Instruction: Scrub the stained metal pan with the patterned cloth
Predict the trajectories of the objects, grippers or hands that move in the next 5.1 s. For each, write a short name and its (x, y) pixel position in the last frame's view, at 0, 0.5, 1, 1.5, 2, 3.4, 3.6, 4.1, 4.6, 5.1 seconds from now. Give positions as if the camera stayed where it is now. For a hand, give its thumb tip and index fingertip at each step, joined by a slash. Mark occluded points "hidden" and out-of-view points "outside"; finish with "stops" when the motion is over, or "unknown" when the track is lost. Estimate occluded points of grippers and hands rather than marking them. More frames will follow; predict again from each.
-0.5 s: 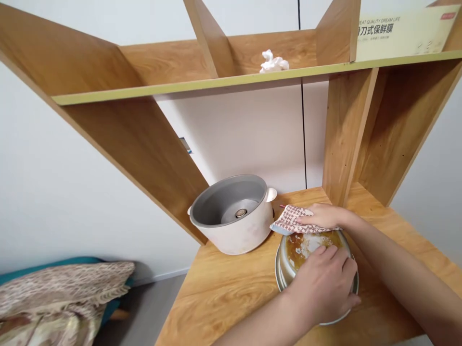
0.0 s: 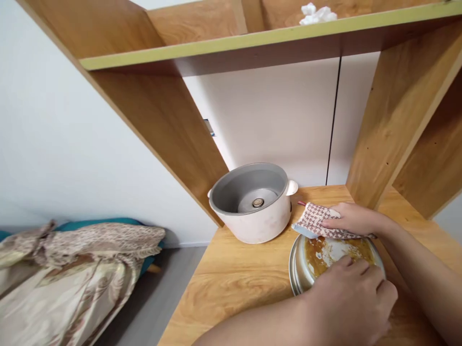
right hand: (321, 223)/(331, 229) (320, 226)/(319, 227) (322, 226)/(326, 228) (320, 225)/(326, 228) (320, 221)/(332, 228) (320, 215)/(338, 228) (321, 213)/(340, 224) (321, 214)/(337, 225) (321, 216)/(336, 222) (319, 217)/(331, 223)

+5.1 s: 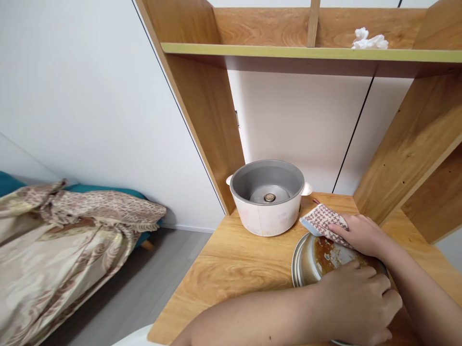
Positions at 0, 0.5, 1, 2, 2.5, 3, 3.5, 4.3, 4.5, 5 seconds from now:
red and white patterned cloth: (328, 224) (328, 225) (327, 227) (334, 225) (337, 223) (331, 226) (329, 242) (323, 240) stops

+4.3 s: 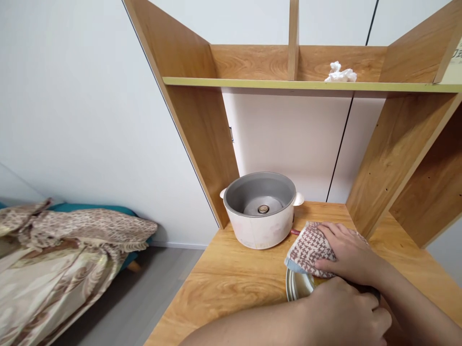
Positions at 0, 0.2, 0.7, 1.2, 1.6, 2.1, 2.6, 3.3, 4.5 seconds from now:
right hand: (316, 261)/(314, 226) (315, 256)/(313, 226) (315, 261)/(314, 227) (313, 250)/(312, 226) (312, 258)/(312, 227) (313, 252)/(312, 227) (315, 246)/(314, 229) (314, 263)/(312, 227) (316, 246)/(315, 230)

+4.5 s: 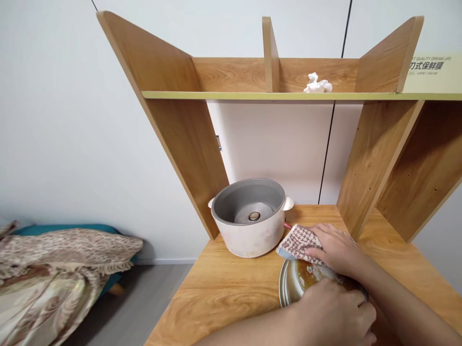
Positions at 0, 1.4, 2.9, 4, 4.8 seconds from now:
red and white patterned cloth: (305, 246) (308, 249) (309, 255) (307, 251) (306, 247)
right hand: (306, 249)/(306, 234) (310, 257)/(303, 231) (311, 270)/(303, 231) (307, 261)/(301, 230) (307, 251)/(302, 230)

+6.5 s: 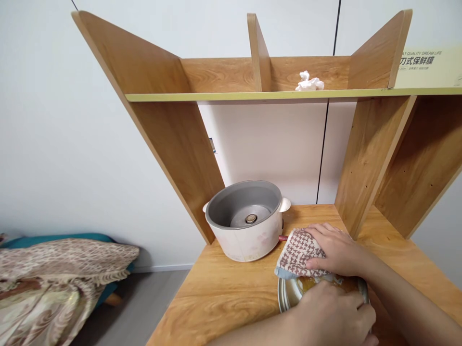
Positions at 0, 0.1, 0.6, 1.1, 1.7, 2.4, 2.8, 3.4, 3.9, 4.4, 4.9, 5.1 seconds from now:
red and white patterned cloth: (305, 254) (305, 256) (308, 259) (304, 249) (305, 244) (308, 243) (307, 244) (307, 244) (306, 246) (307, 248) stops
left hand: outside/(361, 316) (382, 345)/(361, 315) (381, 344)/(360, 315) outside/(363, 316) outside/(361, 317) (378, 337)/(358, 314) (378, 337)/(357, 315) stops
right hand: (305, 268)/(299, 232) (306, 273)/(300, 232) (310, 286)/(300, 230) (305, 257)/(299, 232) (307, 245)/(302, 231) (310, 251)/(304, 230) (309, 249)/(307, 230) (309, 249)/(308, 230) (309, 251)/(309, 230) (309, 253)/(307, 229) (309, 257)/(306, 228) (309, 257)/(305, 228)

